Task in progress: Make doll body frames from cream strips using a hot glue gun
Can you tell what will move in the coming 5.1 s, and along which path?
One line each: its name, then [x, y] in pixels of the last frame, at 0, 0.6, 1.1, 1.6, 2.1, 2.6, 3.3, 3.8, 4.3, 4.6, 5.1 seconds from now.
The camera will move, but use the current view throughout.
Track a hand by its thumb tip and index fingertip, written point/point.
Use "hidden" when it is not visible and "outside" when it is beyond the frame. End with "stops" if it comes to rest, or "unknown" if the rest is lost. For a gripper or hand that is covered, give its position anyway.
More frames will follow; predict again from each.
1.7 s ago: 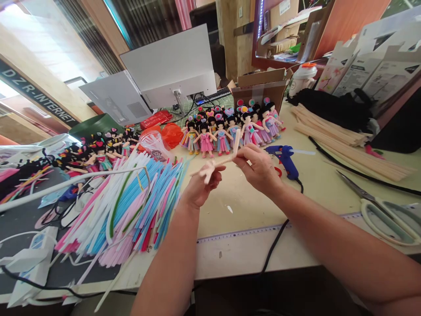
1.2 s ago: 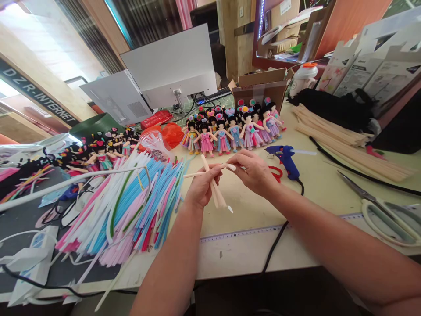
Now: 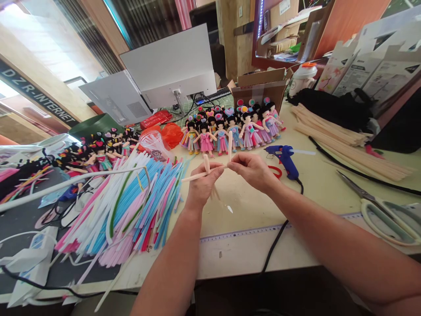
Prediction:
left hand: [224, 168]/[222, 168] [225, 169]/[226, 169] [224, 166]/[222, 169] [208, 158]/[212, 173] [222, 168]/[223, 170] [224, 167]/[220, 168] [226, 168]/[223, 167] [224, 168]/[222, 167] [226, 169]/[224, 169] [226, 169]/[222, 167] [205, 156]/[212, 174]
right hand: [226, 164]/[233, 170] [227, 165]/[236, 170] [229, 163]/[236, 168] [232, 160]/[234, 165] [226, 166]/[228, 171] [227, 165]/[230, 172] [227, 164]/[235, 169] [227, 163]/[233, 170] [227, 164]/[234, 169] [229, 162]/[235, 167] [234, 158]/[236, 164]

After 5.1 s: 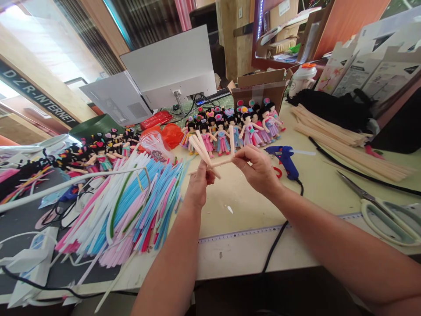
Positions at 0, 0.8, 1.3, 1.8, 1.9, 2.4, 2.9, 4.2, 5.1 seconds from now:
cream pipe-cleaner doll frame: [211, 166] [210, 176] [209, 174] [209, 173] [209, 173] [208, 173] [210, 175] [212, 174] [212, 169]
left hand: [205, 157]/[212, 174] [221, 165]/[222, 170] [225, 167]/[222, 170] [226, 168]/[225, 168] [226, 168]/[224, 168] [225, 168]/[223, 167] [227, 169]/[226, 170] [229, 170]/[227, 170] [206, 157]/[216, 171]
right hand: [234, 158]/[236, 165] [227, 166]/[227, 170] [227, 165]/[231, 170] [229, 164]/[234, 168] [228, 164]/[235, 169] [226, 163]/[234, 170] [228, 164]/[235, 169] [229, 162]/[235, 169] [232, 159]/[237, 165]

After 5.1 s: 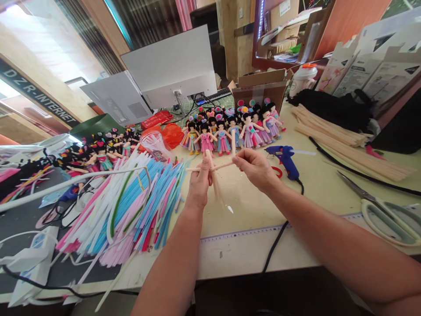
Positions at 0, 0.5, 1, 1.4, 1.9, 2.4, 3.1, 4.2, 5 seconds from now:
left hand: [207, 157]/[216, 170] [201, 155]/[219, 168] [212, 162]/[211, 161] [212, 162]/[221, 164] [211, 157]/[221, 165] [222, 166]/[224, 169] [223, 167]/[222, 167] stops

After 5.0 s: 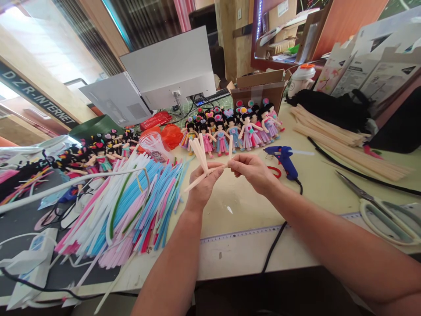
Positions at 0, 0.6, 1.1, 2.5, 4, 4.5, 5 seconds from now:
left hand: [224, 169]/[223, 168] [225, 170]/[224, 170] [198, 159]/[208, 174] [220, 168]/[219, 167] [221, 170]/[221, 172] [222, 168]/[221, 171] [204, 158]/[210, 179]

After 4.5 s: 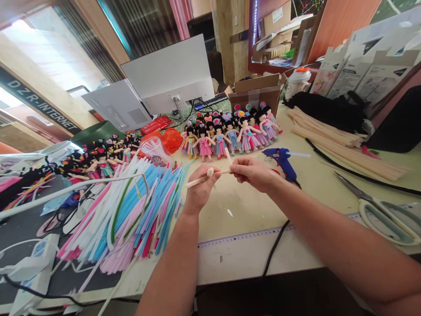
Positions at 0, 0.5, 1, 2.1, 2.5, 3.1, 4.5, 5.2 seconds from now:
cream pipe-cleaner doll frame: [210, 175] [208, 172] [205, 171] [205, 170] [206, 170] [206, 166] [204, 171] [204, 170]
left hand: [221, 172]/[220, 175] [203, 162]/[209, 182] [211, 170]/[214, 173] [213, 172]/[215, 171] [214, 172]/[216, 171] [218, 167]/[219, 174] [222, 170]/[221, 170] [224, 171]/[223, 171]

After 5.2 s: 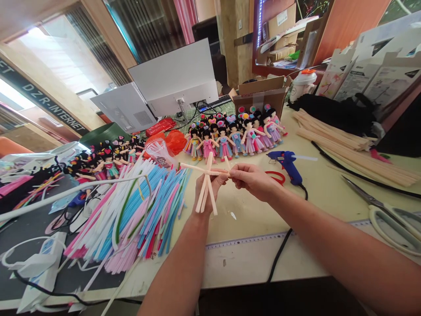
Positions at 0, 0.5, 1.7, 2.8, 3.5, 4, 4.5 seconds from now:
cream pipe-cleaner doll frame: [208, 172] [216, 166] [212, 175] [218, 164] [213, 167] stops
left hand: [228, 173]/[227, 173] [210, 165]/[219, 169] [224, 176]/[221, 175] [229, 162]/[228, 174] [231, 166]/[229, 172] [232, 167]/[231, 170] [233, 168]/[232, 170]
right hand: [227, 174]/[232, 179] [236, 165]/[240, 169] [228, 175]/[232, 182] [234, 167]/[234, 176] [232, 167]/[235, 173] stops

